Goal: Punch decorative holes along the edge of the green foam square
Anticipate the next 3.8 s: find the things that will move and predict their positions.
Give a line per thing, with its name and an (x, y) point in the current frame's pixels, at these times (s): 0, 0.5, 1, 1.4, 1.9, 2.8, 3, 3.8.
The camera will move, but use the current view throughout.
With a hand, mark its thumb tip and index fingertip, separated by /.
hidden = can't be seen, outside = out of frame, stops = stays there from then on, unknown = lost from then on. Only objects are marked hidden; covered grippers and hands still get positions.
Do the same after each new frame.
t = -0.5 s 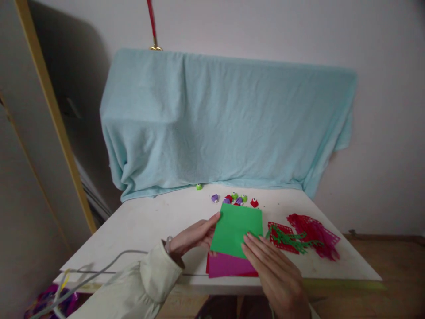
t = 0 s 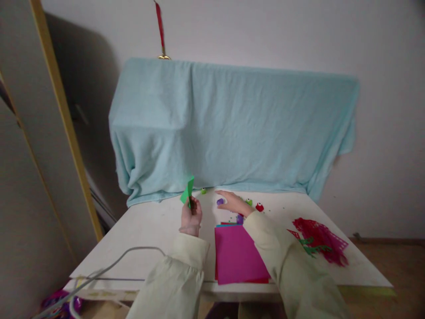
green foam square: (189, 190) (227, 169) (215, 197) (219, 197) (224, 209) stops
small purple craft punch: (220, 202) (231, 198) (242, 194) (243, 196) (244, 200) stops
left hand: (191, 200)/(191, 195) (223, 176)/(223, 176) (209, 194)/(211, 191) (215, 194)/(214, 191) (220, 201)/(221, 200) stops
right hand: (222, 207)/(217, 193) (226, 201)/(225, 196) (247, 192)/(242, 190) (241, 196)/(239, 195) (246, 194)/(245, 203) (243, 195)/(243, 204) stops

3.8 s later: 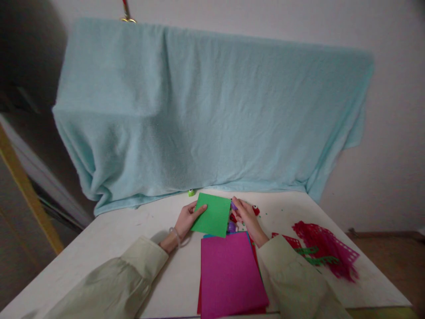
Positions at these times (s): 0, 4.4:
small purple craft punch: (234, 206) (227, 265)

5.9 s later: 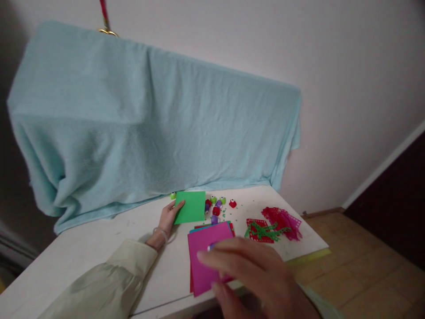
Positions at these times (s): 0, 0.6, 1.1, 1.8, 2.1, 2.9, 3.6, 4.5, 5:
green foam square: (190, 206) (190, 206) (189, 205) (194, 207) (195, 207) (196, 211) stops
small purple craft punch: (212, 248) (226, 241) (243, 201) (221, 194) (220, 197) (219, 199) (216, 201) (215, 202) (214, 205)

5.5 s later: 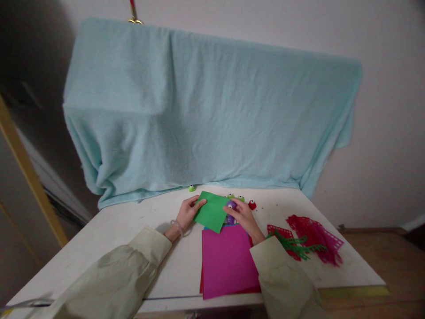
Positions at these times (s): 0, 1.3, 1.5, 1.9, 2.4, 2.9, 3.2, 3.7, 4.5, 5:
green foam square: (212, 211) (212, 212) (212, 212) (213, 215) (216, 209) (220, 238) (220, 238) (215, 234) (211, 212) (215, 190)
small purple craft punch: (231, 206) (232, 205) (232, 205) (234, 206) (239, 203) (237, 204) (237, 204) (241, 202) (235, 208) (236, 199)
left hand: (206, 201)/(206, 203) (207, 203)/(207, 204) (207, 203)/(207, 204) (208, 204)/(208, 206) (208, 202)/(207, 205) (211, 208)/(212, 208) (212, 208)/(212, 208) (214, 212)/(216, 207) (198, 193)/(206, 191) (211, 205)/(215, 211)
right hand: (226, 208)/(226, 203) (227, 207)/(228, 204) (227, 207)/(228, 204) (228, 207)/(228, 206) (233, 201)/(232, 203) (237, 198)/(234, 201) (239, 198)/(235, 200) (243, 195)/(237, 198) (235, 201)/(231, 203) (241, 197)/(235, 197)

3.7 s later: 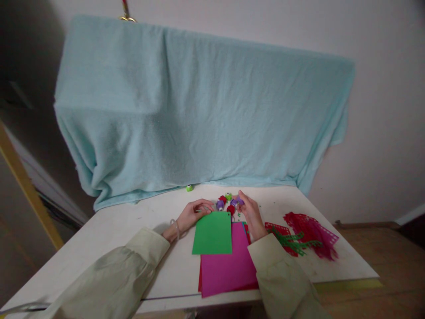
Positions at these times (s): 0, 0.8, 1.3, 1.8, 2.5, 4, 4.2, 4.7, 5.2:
green foam square: (213, 233) (209, 211) (212, 189) (208, 194) (196, 189) (201, 187) (200, 188) (200, 188) (193, 184)
small purple craft punch: (238, 200) (232, 206) (233, 198) (233, 197) (233, 195) (226, 201) stops
left hand: (212, 211)/(213, 206) (195, 193)/(203, 190) (209, 204)/(213, 210) (207, 204)/(205, 220) (207, 206)/(211, 203) (208, 204)/(213, 208) (209, 204)/(213, 208) (209, 204)/(212, 207) (202, 198)/(206, 204)
right hand: (240, 194)/(235, 197) (232, 200)/(228, 202) (238, 195)/(232, 196) (233, 198)/(230, 194) (231, 200)/(232, 194) (226, 205)/(225, 196) stops

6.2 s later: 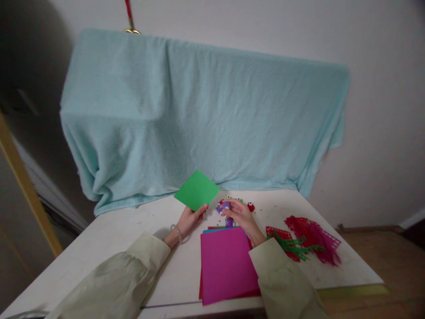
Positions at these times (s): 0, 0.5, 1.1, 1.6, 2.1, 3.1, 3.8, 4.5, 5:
green foam square: (197, 191) (198, 191) (198, 191) (201, 192) (203, 193) (205, 196) (206, 197) stops
left hand: (206, 206)/(208, 210) (206, 206)/(208, 210) (207, 206)/(209, 211) (210, 208)/(207, 216) (211, 209)/(206, 219) (212, 211)/(209, 219) (212, 210)/(212, 214) (213, 214)/(212, 220) (213, 215)/(213, 222)

